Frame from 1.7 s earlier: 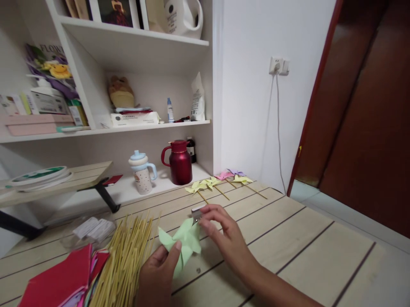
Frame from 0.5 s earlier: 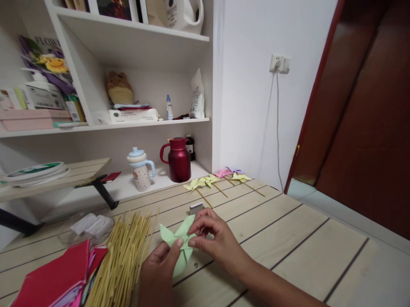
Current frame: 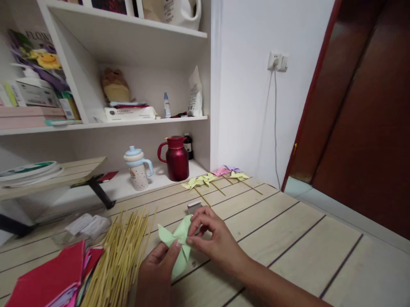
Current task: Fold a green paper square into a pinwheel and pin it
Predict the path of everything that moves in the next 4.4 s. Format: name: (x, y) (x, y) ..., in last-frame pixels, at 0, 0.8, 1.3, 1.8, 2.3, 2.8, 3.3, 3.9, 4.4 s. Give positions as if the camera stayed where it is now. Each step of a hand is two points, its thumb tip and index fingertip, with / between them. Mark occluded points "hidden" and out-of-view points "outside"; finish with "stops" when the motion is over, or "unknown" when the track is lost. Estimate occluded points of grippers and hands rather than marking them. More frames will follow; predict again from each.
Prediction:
left hand: (186, 241)/(186, 245) (185, 241)/(184, 241) (180, 240)/(180, 242) (183, 241)/(181, 253) (184, 241)/(181, 253) (187, 243)/(184, 245) (189, 242)/(185, 245) (191, 244)/(186, 244) (190, 257)/(186, 244)
right hand: (187, 243)/(192, 240) (190, 245)/(189, 240) (186, 246)/(190, 222) (183, 247)/(189, 241) (186, 240)/(195, 245) (182, 246)/(195, 245) (186, 235)/(193, 246) (187, 243)/(195, 244) (188, 239)/(198, 241)

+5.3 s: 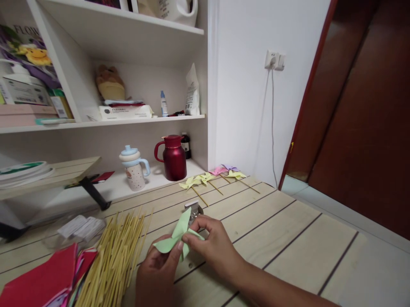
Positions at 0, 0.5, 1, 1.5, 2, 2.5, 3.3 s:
light green paper pinwheel: (178, 239) (178, 238) (177, 238) (170, 237) (156, 236) (156, 237) (153, 239)
left hand: (182, 242)/(176, 240) (183, 241)/(177, 241) (182, 240)/(178, 241) (174, 238)/(173, 237) (160, 236)/(161, 239) (161, 238)/(160, 240) (158, 241)/(157, 241)
right hand: (187, 236)/(195, 241) (187, 238)/(193, 244) (184, 237)/(191, 243) (188, 226)/(184, 224) (202, 209)/(196, 214) (200, 253)/(196, 256) (198, 265)/(189, 270)

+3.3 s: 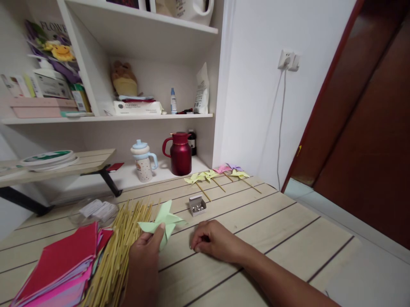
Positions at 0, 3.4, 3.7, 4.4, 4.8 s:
right hand: (199, 249)/(191, 252) (193, 254)/(192, 245) stops

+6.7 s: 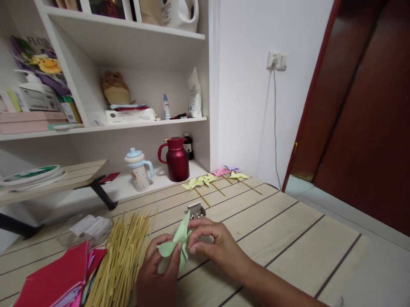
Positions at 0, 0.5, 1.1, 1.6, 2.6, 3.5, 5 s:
left hand: (180, 246)/(178, 245) (182, 247)/(182, 245) (182, 247)/(180, 245) (182, 249)/(180, 244) (181, 247)/(179, 245) (183, 251)/(179, 256) (177, 264)/(192, 260)
right hand: (187, 249)/(187, 250) (189, 246)/(187, 250) (190, 247)/(189, 246) (191, 247)/(189, 247) (190, 246)/(189, 249) (191, 246)/(190, 247) (187, 244)/(192, 236)

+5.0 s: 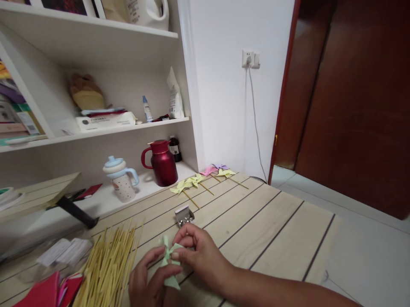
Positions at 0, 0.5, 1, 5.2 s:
light green paper pinwheel: (168, 258) (171, 249) (169, 258) (174, 249)
left hand: (164, 281)/(179, 274) (167, 259)/(157, 248) (165, 261)/(165, 261) (159, 256)/(154, 246)
right hand: (172, 258)/(178, 247) (177, 247)/(180, 235) (175, 256)/(179, 249) (177, 252)/(182, 248)

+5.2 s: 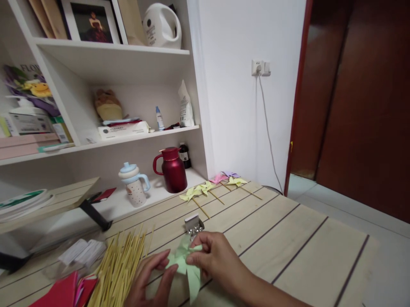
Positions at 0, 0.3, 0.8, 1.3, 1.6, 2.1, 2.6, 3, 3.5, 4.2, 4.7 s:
light green paper pinwheel: (184, 258) (184, 263) (183, 270) (186, 276) (187, 279) (176, 268) (169, 262) (178, 266) (185, 267) (181, 265) (181, 262)
left hand: (169, 264)/(165, 253) (170, 263)/(169, 251) (177, 266)/(173, 256) (180, 268)/(177, 265) (184, 271)/(183, 275) (175, 266)/(175, 276) (170, 264)/(170, 269) (181, 267)/(182, 269) (182, 268)/(183, 276) (182, 267)/(181, 276) (177, 260)/(178, 257)
right hand: (187, 262)/(192, 258) (186, 263)/(191, 260) (190, 266)/(187, 266) (189, 274)/(188, 271) (187, 277)/(187, 272) (185, 258)/(179, 244) (179, 272)/(179, 261) (181, 285)/(181, 253) (184, 257)/(195, 250) (180, 270)/(183, 267) (182, 261)/(186, 261)

